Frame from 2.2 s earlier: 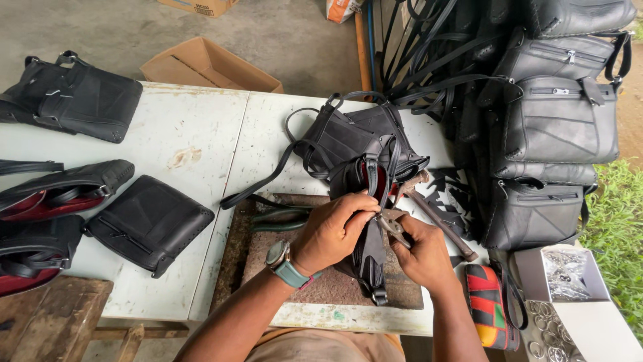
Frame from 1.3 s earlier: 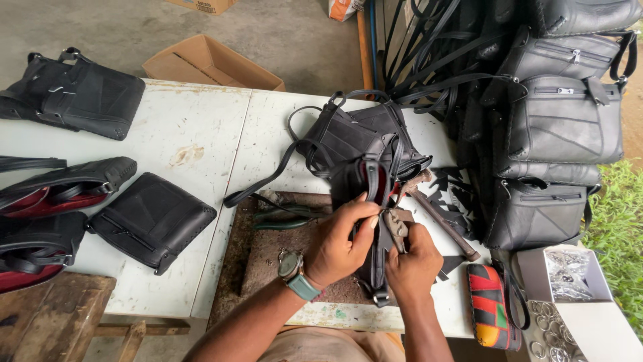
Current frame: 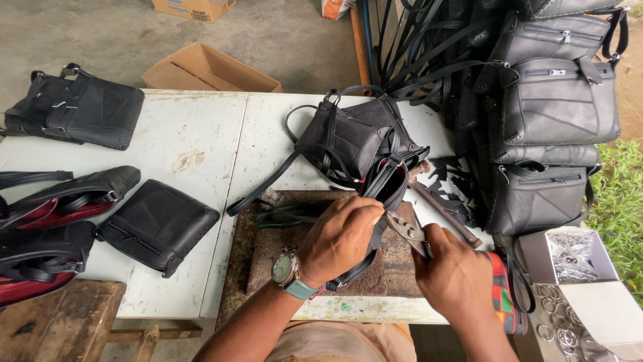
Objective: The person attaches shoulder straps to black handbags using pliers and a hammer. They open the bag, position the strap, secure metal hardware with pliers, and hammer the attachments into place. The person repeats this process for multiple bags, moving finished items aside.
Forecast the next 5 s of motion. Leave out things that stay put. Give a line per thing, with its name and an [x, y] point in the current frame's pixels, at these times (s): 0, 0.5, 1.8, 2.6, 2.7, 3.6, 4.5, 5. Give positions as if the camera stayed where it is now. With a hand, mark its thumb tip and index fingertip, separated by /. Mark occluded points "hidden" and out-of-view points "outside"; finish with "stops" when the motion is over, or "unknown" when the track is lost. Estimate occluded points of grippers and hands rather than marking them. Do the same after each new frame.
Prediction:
black handbag with red lining and long strap: [370, 216] [367, 221] [371, 231] [373, 229] [374, 229] [371, 231] [368, 237] [366, 237]
bare metal pliers: [412, 234] [409, 237] [420, 231] [423, 240] [424, 242] [419, 232] [415, 237] [413, 232]
left hand: [375, 220]/[378, 209] [365, 221]/[367, 211] [371, 224]/[376, 217] [373, 232]/[380, 223] [374, 236]/[383, 226] [365, 228]/[368, 222] [370, 233]/[369, 227] [368, 231]/[365, 226]
right hand: [414, 250]/[429, 246] [410, 251]/[417, 219] [438, 244]/[443, 218] [434, 262]/[426, 227] [435, 262]/[429, 230] [437, 243]/[437, 212] [431, 246]/[441, 229] [426, 242]/[436, 221]

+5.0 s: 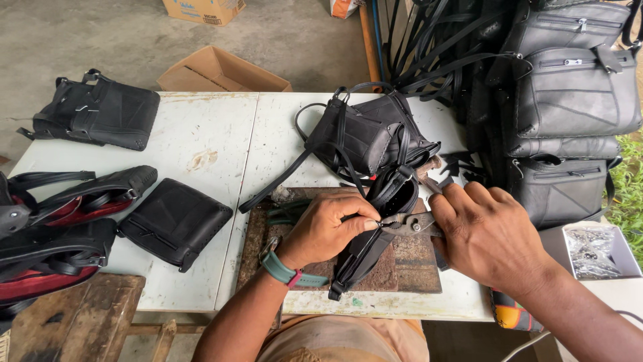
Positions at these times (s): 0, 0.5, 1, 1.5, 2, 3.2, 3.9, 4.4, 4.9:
black handbag with red lining and long strap: [375, 229] [355, 215] [333, 221] [323, 201] [352, 184] [353, 173] [299, 110] [84, 105] [67, 124]
bare metal pliers: [422, 224] [446, 212] [426, 235] [419, 236] stops
left hand: [377, 223]/[374, 218] [348, 206]/[348, 202] [339, 217]/[336, 210] [315, 186]/[312, 174] [340, 162]/[337, 154] [290, 178]/[308, 111] [266, 117]/[256, 69] [73, 92]/[52, 51] [40, 119]/[23, 87]
right hand: [435, 233]/[445, 213] [448, 237]/[464, 228] [419, 248]/[435, 216] [335, 245]/[350, 204] [372, 204]/[374, 174] [388, 189]/[399, 162] [352, 115]/[359, 99] [533, 31]/[534, 25] [511, 42]/[519, 49]

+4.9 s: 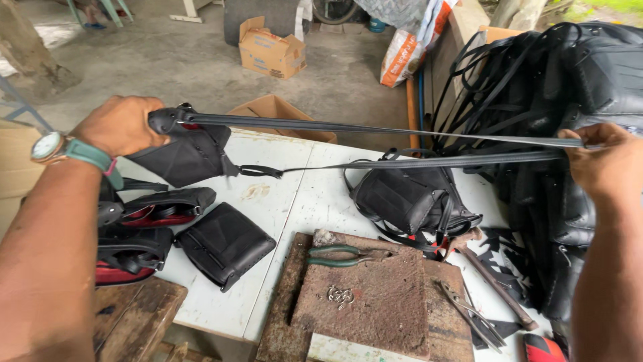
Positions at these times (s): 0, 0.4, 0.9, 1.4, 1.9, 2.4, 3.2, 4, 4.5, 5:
black handbag with red lining and long strap: [189, 149] [186, 152] [187, 149] [174, 155] [175, 162] [204, 151] [314, 182] [216, 134] [223, 136] [212, 149]
left hand: [167, 141]/[163, 116] [171, 149]/[156, 110] [165, 146]/[151, 117] [166, 151]/[150, 130] [168, 153]/[152, 131] [184, 142]/[180, 107] [289, 169]/[282, 142] [201, 122]/[166, 123] [210, 125]/[176, 116] [374, 179]/[357, 165]
right hand: [566, 139]/[574, 146] [549, 131]/[552, 135] [511, 165]/[507, 164] [516, 150]/[520, 144] [565, 155]/[549, 148] [524, 133]/[530, 124] [436, 91]/[444, 65] [385, 136]/[398, 101] [422, 184]/[428, 168] [407, 210]/[446, 192]

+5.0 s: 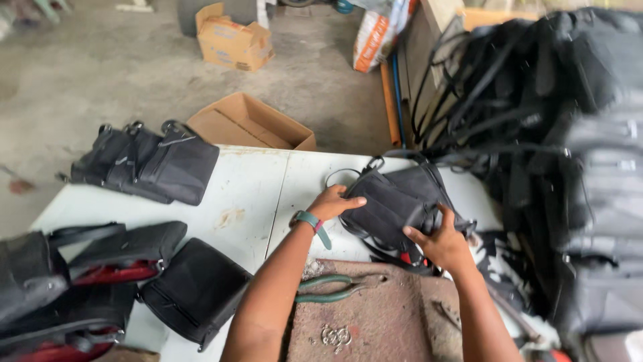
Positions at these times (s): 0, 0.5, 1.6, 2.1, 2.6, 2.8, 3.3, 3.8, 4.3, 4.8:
black handbag with looped strap: [388, 206] [394, 237] stops
thin metal hole punch: [480, 332] [480, 332] [480, 332] [480, 332] [480, 332] [480, 332] [480, 332] [459, 335] [435, 338] [408, 342]
left hand: [366, 200]/[344, 182] [345, 225]/[343, 225] [316, 349]/[314, 333] outside [482, 350]/[483, 327] [478, 354]/[469, 342] outside/[381, 351] [494, 330]/[491, 333] [504, 323]/[506, 318] [419, 359]/[427, 323]
right hand: [406, 232]/[445, 206] [427, 269]/[465, 220] outside/[515, 352] outside outside/[555, 360] outside/[493, 361] outside outside outside outside

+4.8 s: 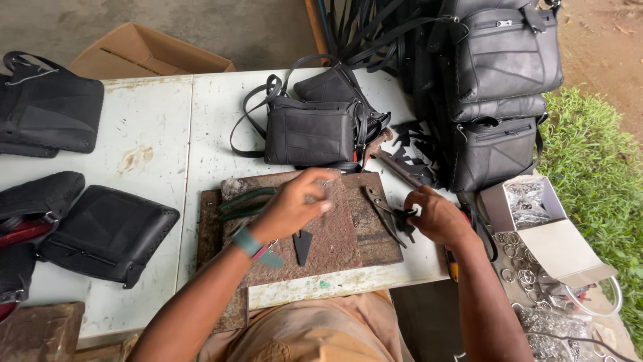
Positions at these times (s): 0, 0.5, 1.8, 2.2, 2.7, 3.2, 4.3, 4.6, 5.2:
rusty metal hammer: [399, 171] [399, 171] [423, 145] [410, 165] [392, 174] [395, 190] [403, 199] [417, 191] [421, 190]
small black notched leather tab: [404, 219] [332, 224] stops
thin metal hole punch: [320, 198] hidden [274, 230] [292, 242] [297, 243] [301, 249] [299, 237] [331, 218] [331, 218]
left hand: [328, 206]/[332, 179] [246, 229]/[256, 232] [281, 237]/[277, 236] [298, 259]/[294, 253] [303, 256]/[296, 252] [305, 264]/[298, 260] [312, 247]/[301, 248] [338, 232]/[331, 229] [335, 234]/[329, 229]
right hand: [410, 219]/[408, 206] [351, 225]/[322, 223] [411, 157]/[424, 146] [397, 180]/[404, 172] [384, 191]/[389, 176] [382, 203]/[394, 192] [399, 214]/[410, 207] [407, 207]/[417, 198] [405, 204]/[414, 187]

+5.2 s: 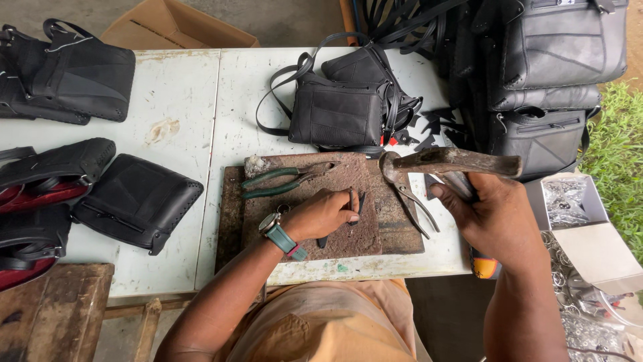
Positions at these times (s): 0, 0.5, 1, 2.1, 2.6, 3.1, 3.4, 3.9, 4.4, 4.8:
bare metal pliers: [412, 203] [412, 203] [412, 203] [412, 203] [408, 203] [423, 185] [433, 188] [430, 186] [434, 183] [439, 182]
rusty metal hammer: [454, 176] [537, 154] [443, 181] [440, 136] [445, 161] stops
left hand: [357, 216]/[351, 211] [356, 219]/[350, 217] [358, 221]/[352, 220] [418, 179]/[422, 176] [318, 169]/[317, 158] [279, 240]/[281, 234] [284, 233]/[287, 231] [274, 212]/[280, 212] [323, 185]/[325, 189] [345, 162]/[342, 170]
right hand: [436, 190]/[447, 173] [489, 160]/[518, 179] [439, 195]/[450, 188] [435, 150]/[444, 138] [410, 225]/[421, 208] [417, 206]/[428, 202] [424, 201]/[420, 210] [424, 205]/[420, 215] [426, 202]/[423, 213] [432, 203]/[427, 214]

